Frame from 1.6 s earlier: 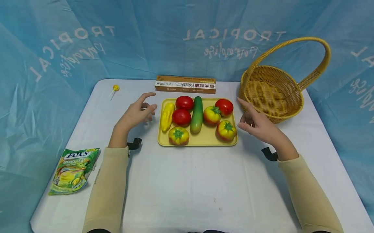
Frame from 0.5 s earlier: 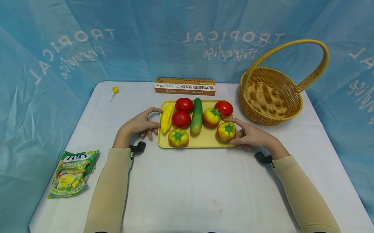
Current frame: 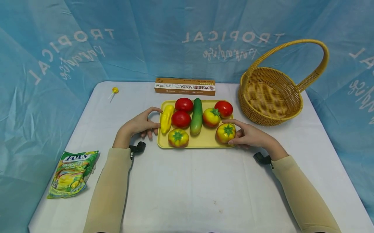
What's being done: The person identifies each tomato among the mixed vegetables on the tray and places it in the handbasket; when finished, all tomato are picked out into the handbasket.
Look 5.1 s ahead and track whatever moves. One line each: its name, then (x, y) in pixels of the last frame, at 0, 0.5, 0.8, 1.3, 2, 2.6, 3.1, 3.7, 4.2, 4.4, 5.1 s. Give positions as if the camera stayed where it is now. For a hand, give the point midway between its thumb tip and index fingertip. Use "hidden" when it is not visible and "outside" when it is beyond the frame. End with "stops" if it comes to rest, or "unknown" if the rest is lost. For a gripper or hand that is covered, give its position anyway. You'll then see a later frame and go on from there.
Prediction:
yellow-red tomato: (226, 133) (226, 133) (230, 127) (261, 100) (271, 90) (271, 91) (277, 95) (257, 105) stops
right hand: (221, 132) (221, 131) (226, 127) (257, 101) (266, 88) (267, 89) (268, 88) (260, 82) (231, 93) (225, 98) (221, 105)

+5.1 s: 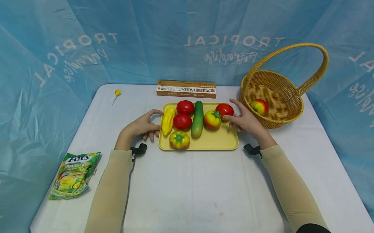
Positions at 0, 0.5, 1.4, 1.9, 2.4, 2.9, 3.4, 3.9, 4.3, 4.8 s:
red tomato with yellow patch: (224, 111) (224, 111) (224, 112) (225, 111) (227, 105) (247, 95) (275, 89) (277, 94) (277, 94) (272, 105)
right hand: (222, 108) (222, 109) (221, 111) (221, 111) (225, 105) (244, 95) (271, 90) (274, 93) stops

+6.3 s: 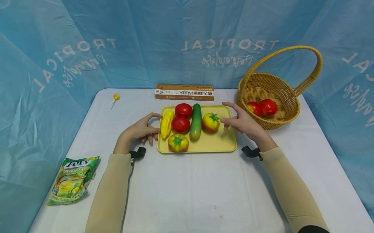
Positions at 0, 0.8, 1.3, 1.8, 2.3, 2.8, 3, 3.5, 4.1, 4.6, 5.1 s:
yellow-red tomato: (211, 122) (211, 122) (211, 122) (211, 122) (211, 122) (218, 114) (226, 108) (250, 95) (267, 94) (267, 95) (252, 90)
right hand: (217, 112) (209, 119) (207, 121) (207, 121) (207, 121) (215, 113) (223, 107) (248, 95) (263, 94) stops

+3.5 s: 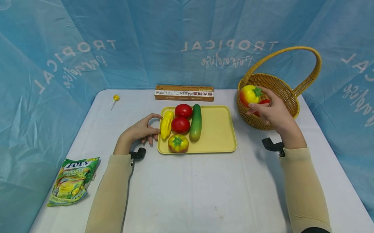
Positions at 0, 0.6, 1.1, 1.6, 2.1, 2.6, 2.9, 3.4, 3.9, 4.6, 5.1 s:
yellow-red tomato: (250, 96) (267, 94) (266, 96) (252, 91) stops
right hand: (248, 96) (263, 94) (263, 95) (263, 96) (262, 93) (245, 95) (224, 105) (197, 124) (181, 137) (175, 140) (175, 141)

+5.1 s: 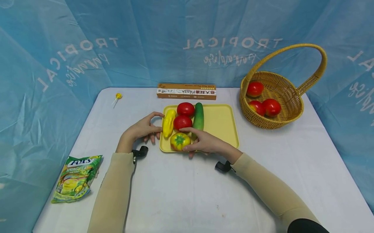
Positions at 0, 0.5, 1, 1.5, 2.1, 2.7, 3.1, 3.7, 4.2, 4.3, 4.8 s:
yellow-red tomato: (180, 142) (180, 142) (180, 142) (187, 132) (237, 99) (271, 90) (272, 92) (270, 95) (271, 91) stops
right hand: (177, 140) (176, 140) (176, 140) (184, 131) (235, 98) (268, 89) (268, 91) (271, 90) (263, 91) (260, 91) (222, 97)

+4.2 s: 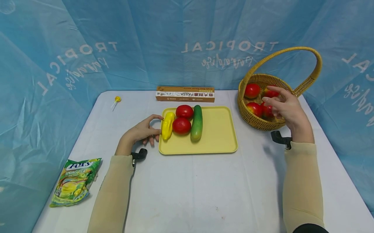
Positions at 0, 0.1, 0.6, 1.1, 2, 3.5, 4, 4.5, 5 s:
red tomato: (182, 126) (182, 126) (182, 126) (182, 126) (181, 125) (178, 126) (177, 125) (184, 117) (210, 108)
right hand: (260, 93) (257, 93) (220, 99) (188, 119) (181, 124) (178, 126) (177, 125) (185, 117) (210, 109)

